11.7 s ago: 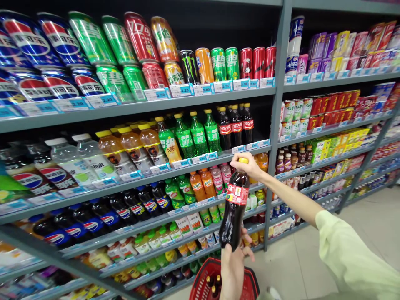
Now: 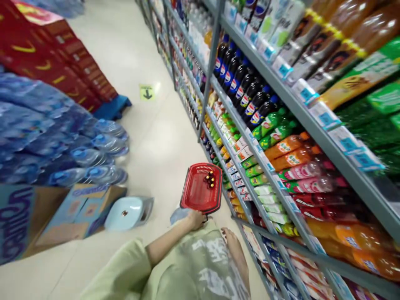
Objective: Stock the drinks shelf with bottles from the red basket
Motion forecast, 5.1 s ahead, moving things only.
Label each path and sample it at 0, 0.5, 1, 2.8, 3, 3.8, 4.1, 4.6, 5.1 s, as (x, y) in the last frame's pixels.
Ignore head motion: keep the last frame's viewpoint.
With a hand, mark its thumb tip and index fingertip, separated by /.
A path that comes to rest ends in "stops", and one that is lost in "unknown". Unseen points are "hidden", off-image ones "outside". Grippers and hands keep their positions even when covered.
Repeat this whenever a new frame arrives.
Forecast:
cola bottle with yellow cap: (210, 185) (210, 185) (210, 185) hidden hidden (208, 203) (222, 201) (228, 207) (225, 217)
right hand: (221, 241)/(209, 231) (217, 211)/(216, 210) (206, 196)/(205, 194) unknown

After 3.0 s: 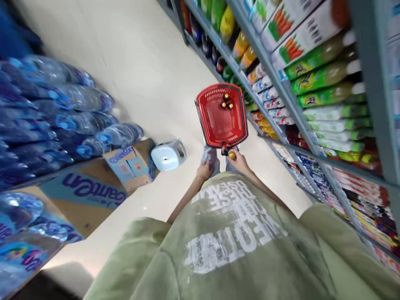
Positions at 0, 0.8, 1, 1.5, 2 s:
cola bottle with yellow cap: hidden (245, 163) (272, 166) (314, 211) (314, 236)
left hand: (212, 168)/(211, 160) (229, 169)/(236, 150) (243, 178)/(251, 155) (262, 221)/(270, 190) (248, 260)/(264, 202)

